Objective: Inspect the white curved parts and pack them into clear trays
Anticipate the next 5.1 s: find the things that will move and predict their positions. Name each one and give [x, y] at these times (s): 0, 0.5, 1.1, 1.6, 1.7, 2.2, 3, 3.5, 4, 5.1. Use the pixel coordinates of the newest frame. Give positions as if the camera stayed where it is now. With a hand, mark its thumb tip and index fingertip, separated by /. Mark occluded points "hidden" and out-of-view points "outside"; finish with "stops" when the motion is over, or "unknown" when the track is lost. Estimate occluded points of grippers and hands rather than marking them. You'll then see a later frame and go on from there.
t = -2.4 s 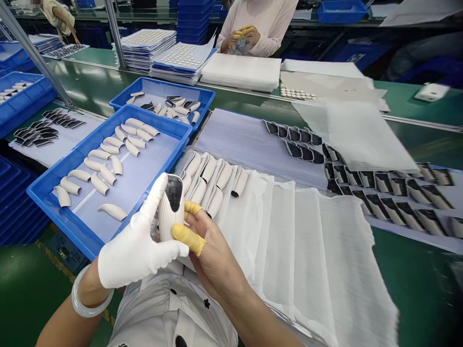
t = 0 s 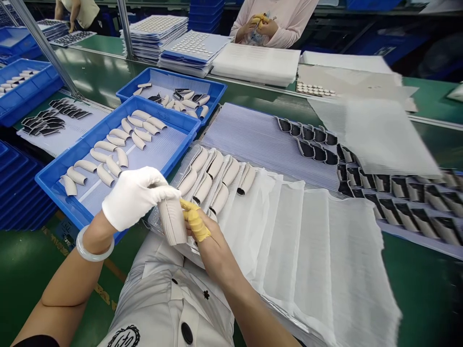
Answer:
white curved ribbed part: [172, 218] [168, 214] [173, 216] [177, 212] [177, 207] [175, 214] [178, 214] [179, 204] [179, 209] [179, 217]
left hand: [177, 190]/[166, 195] [174, 180]/[160, 189] [158, 171]/[165, 183] [172, 180]/[172, 174] [187, 212]/[175, 173] [163, 171]/[167, 187] [176, 176]/[174, 179] [188, 210]/[180, 171] [165, 175]/[178, 176] [181, 177]/[171, 183]
right hand: [183, 207]/[169, 207] [159, 235]/[160, 204] [163, 241]/[162, 214] [180, 229]/[169, 207] [181, 227]/[170, 207] [183, 233]/[166, 215] [192, 225]/[170, 232] [190, 220]/[173, 224] [194, 216]/[168, 223] [183, 216]/[162, 217]

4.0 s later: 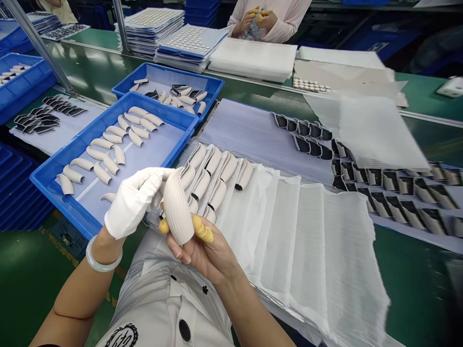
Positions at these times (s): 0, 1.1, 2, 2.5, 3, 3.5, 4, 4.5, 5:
white curved ribbed part: [178, 206] [178, 214] [194, 205] [213, 203] [243, 203] [237, 203] stops
white curved ribbed shell: [109, 197] [109, 197] [109, 197] [109, 197] [109, 197] [109, 197] [109, 197] [109, 197] [122, 201]
left hand: [164, 172]/[176, 173] [179, 173]/[169, 180] [194, 169]/[185, 176] [213, 174]/[201, 179] [246, 182]/[242, 184] [242, 186]/[240, 185] [209, 159]/[208, 159] [96, 163]/[95, 162] [119, 202]/[119, 196]
right hand: [193, 213]/[167, 220] [182, 213]/[161, 215] [228, 212]/[208, 201] [241, 208]/[236, 218] [244, 218]/[250, 217] [242, 221]/[232, 210] [247, 197]/[245, 192] [243, 189]/[244, 188] [114, 176]/[114, 176]

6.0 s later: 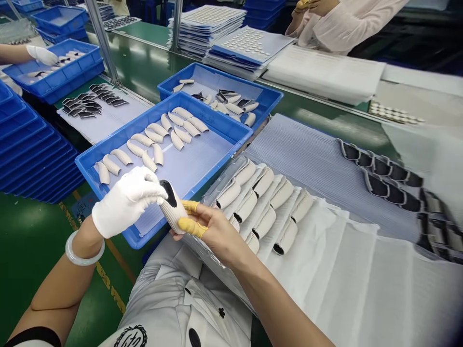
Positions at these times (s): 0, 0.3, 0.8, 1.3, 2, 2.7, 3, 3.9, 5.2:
white curved ribbed shell: [171, 208] [199, 210] [240, 241] [247, 241] [245, 246] [229, 237] [234, 243] [245, 261] [245, 253]
white curved ribbed shell: [178, 204] [203, 210] [239, 235] [241, 231] [233, 231] [227, 231] [232, 236] hidden [209, 245]
left hand: [160, 192]/[166, 196] [201, 206]/[186, 169] [228, 208]/[214, 177] [217, 200]/[214, 178] [218, 191]/[206, 197] [218, 194]/[208, 202] [227, 202]/[218, 198] [226, 197]/[212, 197] [224, 189]/[211, 198]
right hand: [174, 221]/[167, 206] [192, 243]/[192, 207] [232, 257]/[211, 220] [243, 243]/[209, 221] [235, 235]/[202, 248] [215, 249]/[204, 218] [215, 255]/[206, 221] [204, 297]/[206, 236] [240, 239]/[219, 233]

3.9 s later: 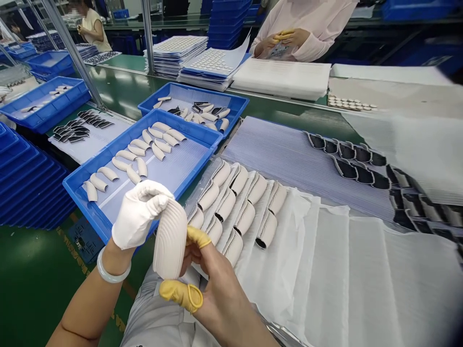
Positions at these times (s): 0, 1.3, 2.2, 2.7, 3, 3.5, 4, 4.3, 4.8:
white curved ribbed shell: [169, 241] [177, 235] [180, 229] [176, 234] [181, 225] [179, 229] [179, 225] [192, 239] [191, 235]
white curved ribbed shell: hidden [163, 239] hidden hidden hidden hidden [190, 222] [200, 213] [200, 212]
left hand: [171, 195]/[167, 197] [175, 189]/[172, 199] [183, 206]/[177, 192] [171, 191]/[171, 197] [191, 229]/[182, 188] [178, 205]/[177, 192] [184, 214]/[177, 193] [169, 192]/[179, 199] [197, 225]/[188, 193]
right hand: [158, 285]/[168, 233] [191, 230]/[179, 229] [187, 242]/[171, 226] [185, 247]/[167, 232] [189, 239]/[171, 225] [189, 243]/[171, 218] [187, 242]/[177, 220] [209, 237]/[178, 247] [206, 233]/[179, 248]

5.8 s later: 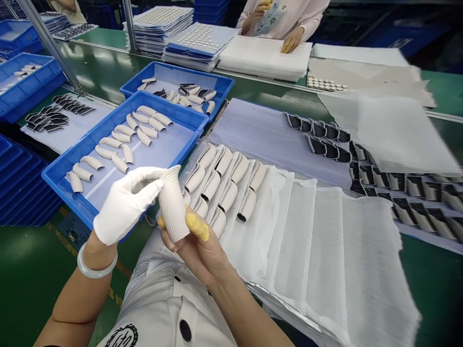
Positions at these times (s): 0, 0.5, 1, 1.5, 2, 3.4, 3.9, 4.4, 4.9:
white curved ribbed shell: [173, 205] [179, 211] [202, 210] [223, 212] [252, 231] hidden [236, 235] stops
white curved ribbed shell: [187, 203] [189, 209] [214, 208] [236, 211] [264, 234] hidden hidden hidden hidden
white curved ribbed shell: [82, 173] [82, 173] [82, 173] [82, 173] [82, 173] [82, 173] [82, 173] [82, 173] [89, 165]
left hand: [164, 180]/[167, 173] [182, 172]/[177, 175] [206, 178]/[192, 186] [223, 179]/[211, 185] [256, 205]/[250, 208] [259, 270]/[250, 260] [114, 167]/[116, 168] [81, 176]/[78, 173] [65, 184]/[66, 185]
right hand: [185, 209]/[167, 210] [191, 211]/[184, 199] [243, 215]/[227, 224] [264, 222]/[251, 231] [265, 257]/[267, 255] [277, 205]/[265, 208] [218, 178]/[214, 178] [96, 177]/[98, 173] [89, 174]/[90, 171]

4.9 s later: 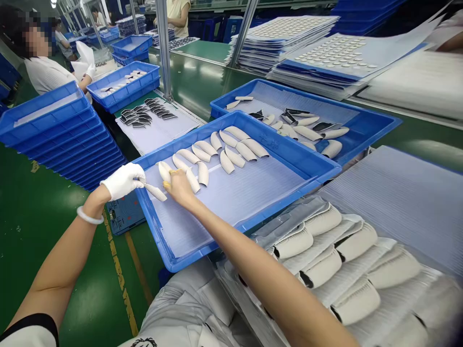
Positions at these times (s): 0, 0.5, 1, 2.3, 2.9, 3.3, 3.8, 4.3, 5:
white curved ribbed shell: [155, 192] [207, 235] [242, 266] [331, 332] [296, 305] [302, 330] [299, 329] [330, 341] outside
white curved ribbed shell: [165, 173] [217, 235] [257, 267] hidden hidden [338, 342] [329, 340] [367, 344] hidden
left hand: [143, 185]/[143, 186] [193, 212]/[193, 220] [225, 232]/[225, 239] [306, 259]/[294, 259] [327, 331]/[304, 279] [288, 245]/[296, 277] [312, 274]/[305, 273] [341, 306]/[310, 277] [326, 277]/[325, 287]
right hand: [163, 182]/[163, 179] [214, 246]/[205, 233] [256, 289]/[236, 261] [331, 340]/[299, 341] outside/[280, 294] outside/[277, 310] outside/[270, 299] outside/[291, 304] outside

